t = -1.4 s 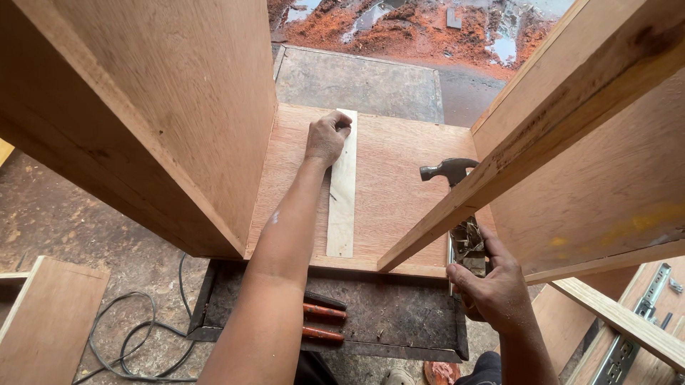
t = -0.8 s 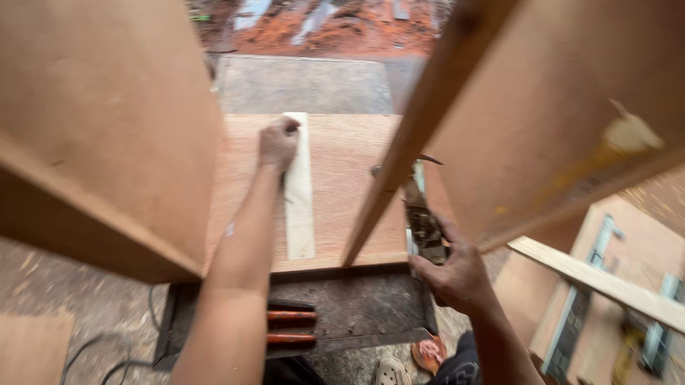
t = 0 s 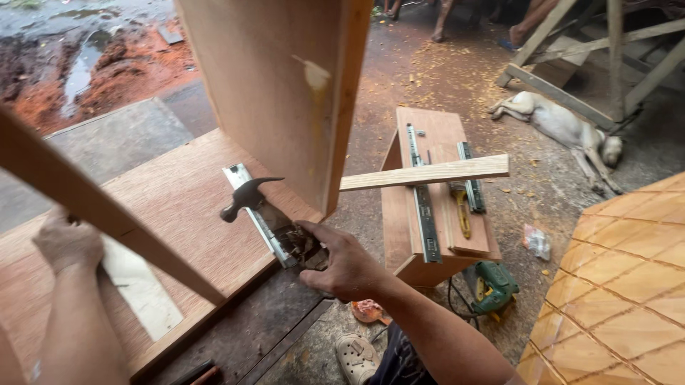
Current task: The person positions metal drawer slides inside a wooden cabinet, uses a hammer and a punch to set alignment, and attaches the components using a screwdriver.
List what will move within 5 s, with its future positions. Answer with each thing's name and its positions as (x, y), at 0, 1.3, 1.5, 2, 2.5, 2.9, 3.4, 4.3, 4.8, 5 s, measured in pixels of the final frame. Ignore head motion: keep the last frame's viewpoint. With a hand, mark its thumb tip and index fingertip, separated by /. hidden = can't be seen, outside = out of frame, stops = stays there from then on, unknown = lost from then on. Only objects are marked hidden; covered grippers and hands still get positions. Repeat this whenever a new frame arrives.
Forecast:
claw hammer with taped handle: (280, 228) (279, 208) (278, 206) (282, 201) (201, 172) (126, 183) (134, 186) (150, 171) (145, 167) (140, 167)
left hand: (80, 214)/(82, 213) (109, 194)/(113, 191) (114, 196)/(116, 193) (112, 200)/(117, 197) (119, 200)/(115, 193) (116, 204)/(91, 189) (118, 208)/(91, 195) (149, 211)/(92, 201) (141, 213)/(95, 204) (140, 213)/(92, 205)
right hand: (307, 278)/(299, 226) (292, 251)/(284, 208) (289, 246)/(282, 203) (292, 237)/(283, 197) (231, 202)/(217, 164) (173, 204)/(139, 167) (179, 203)/(140, 163) (163, 195)/(151, 171) (164, 180)/(153, 158) (168, 185)/(152, 151)

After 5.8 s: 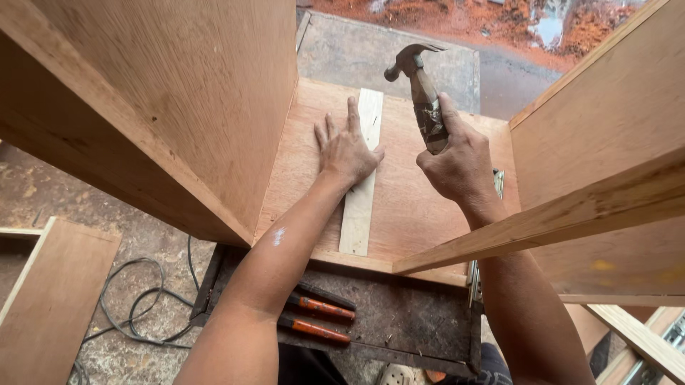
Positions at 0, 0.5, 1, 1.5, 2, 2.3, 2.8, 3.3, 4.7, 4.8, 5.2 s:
claw hammer with taped handle: (426, 105) (414, 126) (428, 110) (406, 123) (439, 279) (395, 269) (447, 266) stops
orange-handled pincers: (315, 318) (315, 318) (315, 318) (315, 318) (315, 318) (323, 328) (308, 289) (369, 78) (361, 57) (358, 55) (347, 55)
left hand: (383, 148)/(346, 96) (384, 149)/(345, 96) (385, 150)/(343, 95) (379, 144)/(332, 94) (311, 344)/(330, 330) (303, 324)/(331, 299) (319, 255)/(315, 242) (368, 33)/(372, 36) (378, 82)/(375, 72) (378, 81)/(374, 74) (385, 67)/(376, 65)
right hand: (429, 156)/(444, 99) (424, 153)/(427, 98) (421, 157)/(423, 104) (413, 177)/(412, 126) (454, 357)/(477, 295) (438, 374)/(449, 311) (497, 285)/(501, 253) (423, 54)/(441, 26) outside outside (336, 9)/(331, 7)

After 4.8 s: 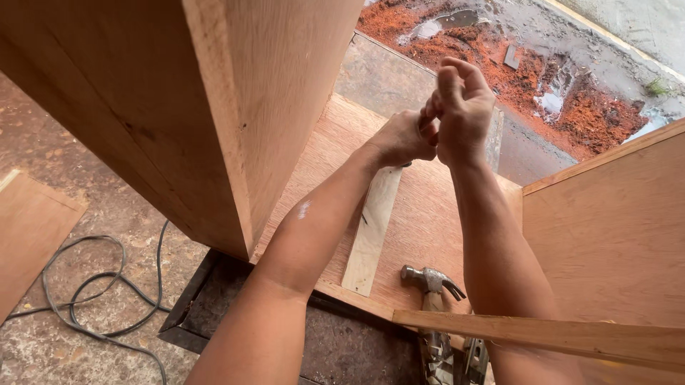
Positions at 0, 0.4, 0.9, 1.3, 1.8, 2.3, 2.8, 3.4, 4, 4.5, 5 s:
claw hammer with taped handle: (435, 338) (435, 338) (435, 338) (435, 338) (442, 347) (474, 223) (448, 187) (450, 189) (541, 265) outside outside
orange-handled pincers: (427, 126) (415, 121) (409, 117) (399, 119) (349, 338) (337, 367) stops
dark metal punch: (359, 383) (359, 383) (359, 383) (359, 383) (359, 383) (359, 383) (359, 383) (359, 383) (359, 383) outside outside
left hand: (433, 153)/(430, 145) (444, 143)/(434, 137) (434, 144)/(431, 137) (419, 133)/(412, 117) (347, 358)/(354, 338) (418, 280)/(411, 231) (414, 260)/(409, 212) (413, 258)/(409, 211) (395, 249)/(402, 219) (349, 324)/(354, 318) (356, 316)/(354, 306)
right hand: (444, 77)/(442, 64) (422, 80)/(419, 77) (416, 76)/(420, 69) (440, 123)/(453, 117) (432, 314)/(436, 315) (466, 249)/(483, 222) (466, 219)/(476, 171) (453, 220)/(463, 168) (526, 309)/(559, 258) outside outside

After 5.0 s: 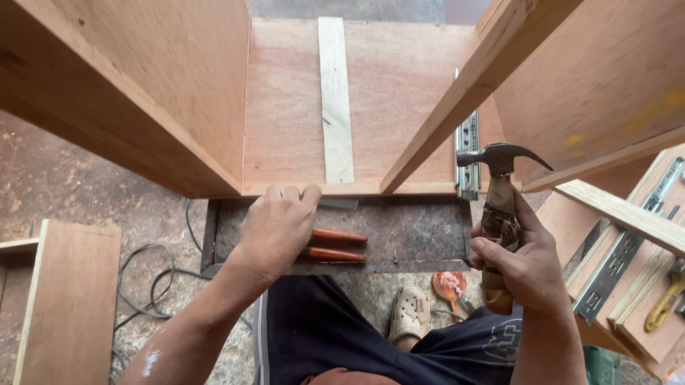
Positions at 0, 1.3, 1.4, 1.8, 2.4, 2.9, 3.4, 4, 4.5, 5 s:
claw hammer with taped handle: (499, 221) outside outside outside outside (472, 118) (473, 267) (455, 260) stops
dark metal punch: (334, 203) (336, 15) (335, 16) (341, 29) (340, 48) (301, 28) (334, 232) (319, 238) stops
left hand: (305, 197)/(302, 192) (337, 42)/(338, 38) (337, 42)/(338, 38) (340, 43)/(340, 33) (332, 23)/(332, 14) (319, 52)/(317, 47) (306, 222)/(306, 223) (337, 159)/(308, 148) (305, 138)/(288, 146) (362, 137)/(347, 112)
right hand: (478, 236)/(499, 180) (401, 2)/outside outside outside outside (459, 141)/(466, 96) (468, 290)/(467, 236) (592, 304)/(589, 295) (426, 270)/(427, 270) (466, 260)/(467, 261)

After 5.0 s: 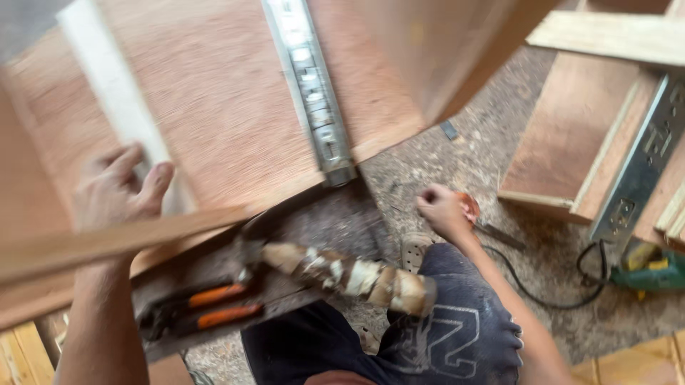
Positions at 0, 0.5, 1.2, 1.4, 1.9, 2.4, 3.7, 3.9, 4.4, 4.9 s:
claw hammer with taped handle: (337, 276) (337, 276) (312, 269) (317, 274) (353, 267) (268, 123) (73, 120) (60, 90) (106, 144) (29, 19)
small nail: (365, 234) (297, 322) hidden hidden hidden (118, 132) (120, 137) hidden hidden hidden
left hand: (162, 169)/(129, 149) (286, 355)/(287, 332) (149, 171)/(160, 169) (149, 179)/(155, 174) (147, 172)/(151, 164) (119, 135)/(117, 129) (125, 145)/(92, 125) (120, 144)/(65, 115) (91, 147)/(16, 122) (71, 135)/(5, 120)
right hand: (417, 197)/(420, 196) (317, 320)/(328, 313) (336, 303)/(325, 253) (339, 307)/(326, 255) (369, 305)/(365, 261) (279, 176)/(264, 103) (158, 142)/(68, 98) (143, 123)/(54, 60) (161, 135)/(73, 89) (146, 123)/(78, 69)

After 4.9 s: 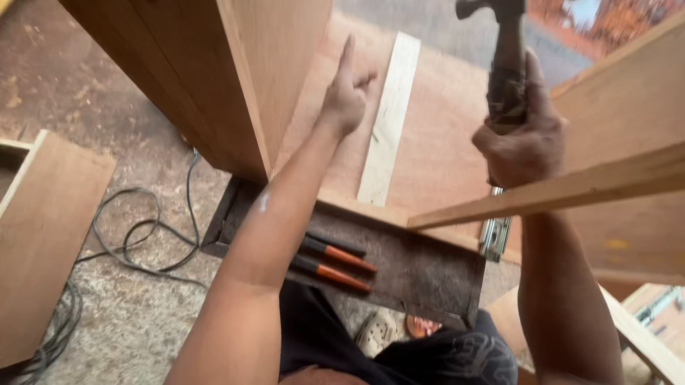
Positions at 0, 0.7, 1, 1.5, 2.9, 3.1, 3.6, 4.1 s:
claw hammer with taped handle: (507, 83) (425, 159) (473, 162) (482, 316) (470, 311) (535, 302) (506, 238) (501, 236)
left hand: (363, 89)/(345, 45) (359, 95)/(348, 52) (357, 115)/(363, 71) (341, 241)/(339, 218) (328, 292)/(329, 268) (345, 264)/(344, 224) (332, 214)/(333, 213) (338, 227)/(327, 220)
right hand: (460, 155)/(467, 103) (442, 158)/(445, 100) (460, 200)/(477, 145) (461, 352)/(484, 298) (473, 345)/(483, 317) (502, 324)/(522, 313) (473, 222)/(504, 203) (478, 228)/(498, 208)

